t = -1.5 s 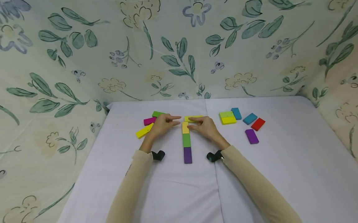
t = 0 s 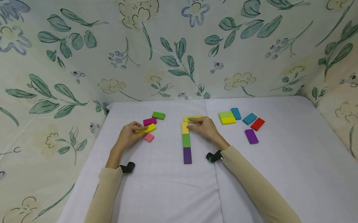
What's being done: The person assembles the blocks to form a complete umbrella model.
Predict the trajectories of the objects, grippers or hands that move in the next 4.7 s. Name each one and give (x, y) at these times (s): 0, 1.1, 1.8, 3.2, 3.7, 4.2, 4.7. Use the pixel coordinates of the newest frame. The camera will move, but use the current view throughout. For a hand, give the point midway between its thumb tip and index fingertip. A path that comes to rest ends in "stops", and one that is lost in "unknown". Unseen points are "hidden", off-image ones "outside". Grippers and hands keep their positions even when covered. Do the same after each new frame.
long yellow block: (147, 129) (170, 119) (173, 120) stops
left hand: (149, 130) (172, 120) (176, 121) stops

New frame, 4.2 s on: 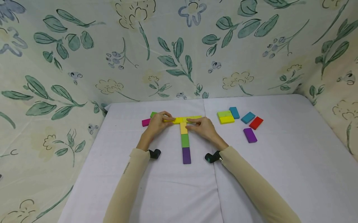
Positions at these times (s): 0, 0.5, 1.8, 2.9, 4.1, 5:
short yellow block: (227, 120) (227, 120) (227, 120) (224, 122) (220, 123) (207, 112)
left hand: (176, 121) (176, 121) (185, 124) stops
right hand: (189, 124) (194, 122) (234, 119) (229, 122) (223, 122) (210, 111)

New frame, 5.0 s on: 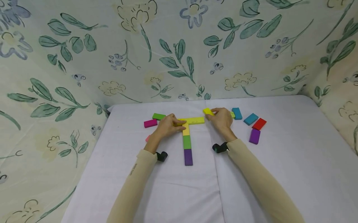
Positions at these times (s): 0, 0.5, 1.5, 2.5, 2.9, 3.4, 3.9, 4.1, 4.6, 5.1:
light green block: (232, 115) (232, 115) (232, 115) (232, 115) (232, 115) (232, 115) (227, 115) (227, 116) (226, 118) (224, 116)
right hand: (212, 112) (212, 112) (212, 113) (214, 115) (228, 115) (234, 117) (234, 116) (233, 118) (232, 120) (229, 117)

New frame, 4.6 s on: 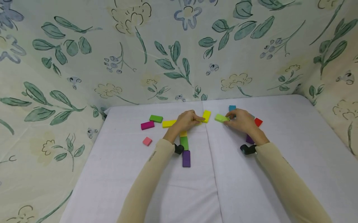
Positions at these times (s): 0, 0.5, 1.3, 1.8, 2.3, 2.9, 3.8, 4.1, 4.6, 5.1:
light green block: (222, 118) (220, 117) (218, 115) (215, 108) (207, 105) stops
right hand: (229, 120) (226, 117) (223, 116) (219, 108) (210, 105) (210, 106) (209, 106) (220, 103) (240, 108) (236, 110)

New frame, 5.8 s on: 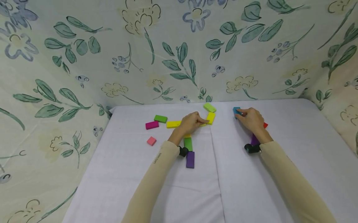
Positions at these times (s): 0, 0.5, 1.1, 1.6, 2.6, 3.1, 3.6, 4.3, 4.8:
blue block: (237, 112) (236, 111) (231, 110) (213, 105) (199, 102) stops
right hand: (240, 113) (240, 112) (236, 110) (220, 106) (204, 102) (203, 103) (204, 103) (212, 101) (208, 105)

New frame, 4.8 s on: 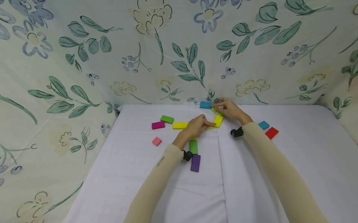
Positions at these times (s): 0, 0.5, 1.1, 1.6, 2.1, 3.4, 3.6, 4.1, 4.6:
green block: (167, 119) (167, 119) (167, 119) (167, 119) (169, 118) (185, 107) (189, 106) (192, 105) (193, 105)
left hand: (215, 125) (213, 125) (178, 116) (170, 120) (172, 120) (188, 107) (192, 106) (195, 106) (196, 106)

